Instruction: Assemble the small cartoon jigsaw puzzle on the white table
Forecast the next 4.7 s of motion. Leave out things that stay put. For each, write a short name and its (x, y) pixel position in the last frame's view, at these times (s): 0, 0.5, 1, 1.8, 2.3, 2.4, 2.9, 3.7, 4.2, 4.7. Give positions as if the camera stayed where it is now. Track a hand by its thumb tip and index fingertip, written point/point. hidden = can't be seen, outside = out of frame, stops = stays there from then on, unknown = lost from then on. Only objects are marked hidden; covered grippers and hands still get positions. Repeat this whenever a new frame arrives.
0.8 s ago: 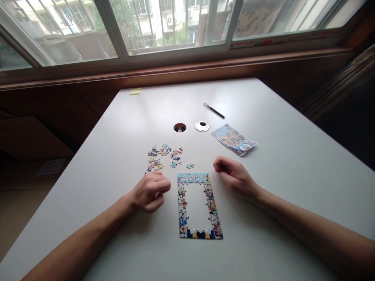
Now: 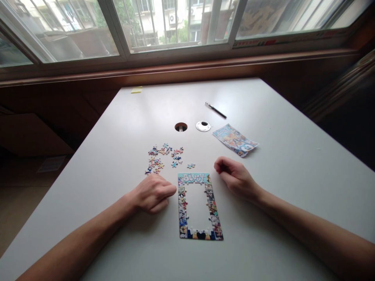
light blue jigsaw piece: (191, 166) (191, 166) (191, 166) (191, 166) (191, 166) (191, 166) (191, 166) (191, 166) (189, 165) (202, 175)
left hand: (164, 198)/(162, 198) (161, 200)/(162, 195) (160, 201)/(162, 195) (161, 200)/(163, 195) (161, 200)/(163, 196) (161, 201)/(162, 196) (161, 201)/(162, 196) (164, 197)/(165, 197) (193, 163)/(193, 168) (203, 171)/(204, 170)
right hand: (223, 173)/(220, 173) (223, 173)/(219, 173) (222, 173)/(219, 173) (222, 174)/(219, 174) (223, 174)/(219, 174) (223, 174)/(219, 174) (223, 174)/(219, 174) (222, 174)/(218, 174) (223, 173)/(218, 174) (209, 179)/(210, 177)

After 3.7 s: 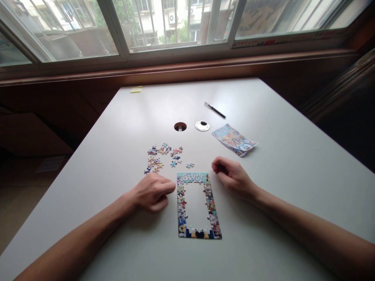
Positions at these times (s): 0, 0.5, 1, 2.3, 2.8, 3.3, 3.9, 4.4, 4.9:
light blue jigsaw piece: (190, 165) (189, 165) (202, 175) (199, 180) (199, 178) (198, 181) (189, 184) stops
left hand: (163, 196)/(164, 197) (192, 162)/(192, 167) (202, 170)/(203, 170) (200, 184)/(202, 178) (200, 181)/(198, 180) (176, 185)/(182, 183) (174, 191)/(184, 190) (175, 191)/(184, 190) (175, 191)/(186, 187)
right hand: (220, 173)/(216, 173) (221, 173)/(217, 173) (208, 179)/(209, 177) (205, 184)/(202, 181) (205, 182)/(202, 181) (201, 181)/(199, 183) (196, 184)/(195, 186) stops

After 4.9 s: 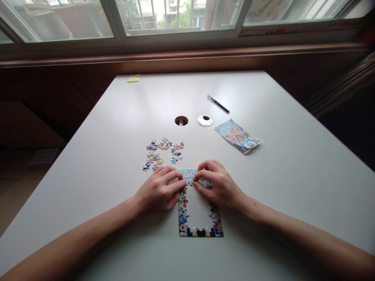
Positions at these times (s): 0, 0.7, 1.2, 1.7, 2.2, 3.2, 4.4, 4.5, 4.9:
left hand: (176, 189)/(187, 185) (185, 206)/(188, 181) (188, 216)/(191, 182) (185, 209)/(195, 184) (186, 208)/(193, 184) unknown
right hand: (196, 181)/(195, 183) (207, 177)/(200, 175) stops

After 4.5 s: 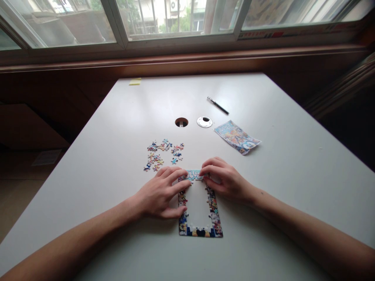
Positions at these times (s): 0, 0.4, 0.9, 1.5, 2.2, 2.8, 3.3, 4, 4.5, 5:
left hand: (185, 208)/(192, 185) (185, 208)/(192, 185) (179, 195)/(185, 187) (164, 191)/(162, 192) (148, 151)/(150, 149) (151, 153)/(155, 151) (149, 157)/(154, 152) (147, 155)/(150, 149) stops
right hand: (207, 177)/(201, 177) (207, 177)/(201, 177) (211, 172)/(206, 171) (213, 172)/(209, 171) (213, 167)/(210, 167) (218, 167)/(213, 166) (221, 170)/(215, 167) (221, 169)/(216, 167) stops

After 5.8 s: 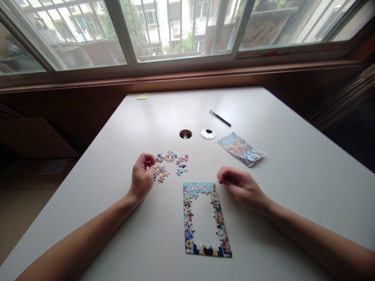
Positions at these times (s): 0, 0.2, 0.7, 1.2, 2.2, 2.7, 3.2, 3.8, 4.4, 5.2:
light blue jigsaw piece: (171, 153) (171, 153) (171, 153) (171, 153) (171, 153) (171, 153) (171, 153) (169, 151) (193, 169) (205, 194)
left hand: (154, 167)/(155, 162) (154, 168)/(155, 162) (154, 168)/(155, 163) (154, 168)/(155, 163) (159, 162)/(161, 164) (158, 160)/(162, 163) (171, 176)/(176, 176) (171, 151)/(169, 151) (193, 168)/(196, 166) (193, 186)/(196, 187)
right hand: (227, 183)/(222, 184) (226, 184)/(222, 184) (226, 184)/(222, 184) (227, 184)/(222, 184) (227, 183)/(221, 184) (226, 184)/(222, 185) (226, 183)/(221, 184) (226, 183)/(220, 184) (222, 184)/(216, 181) (211, 196)/(210, 192)

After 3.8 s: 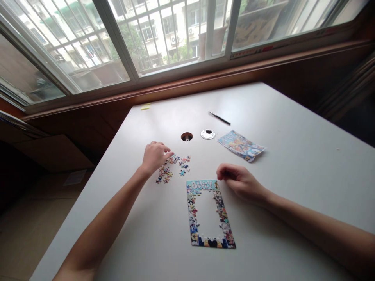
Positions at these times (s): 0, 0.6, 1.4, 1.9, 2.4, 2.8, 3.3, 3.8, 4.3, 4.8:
light blue jigsaw piece: (171, 154) (193, 168) (207, 190) (202, 193) stops
left hand: (173, 153)/(171, 154) (192, 167)/(195, 165) (193, 184)/(196, 184) (193, 202)/(203, 199) (194, 204)/(204, 196) (195, 206)/(204, 196) stops
right hand: (226, 179)/(220, 180) (221, 180)/(215, 177) (212, 192)/(211, 188) (209, 193)/(207, 191) (208, 193)/(207, 191) (211, 190)/(206, 189) (215, 190)/(205, 193) stops

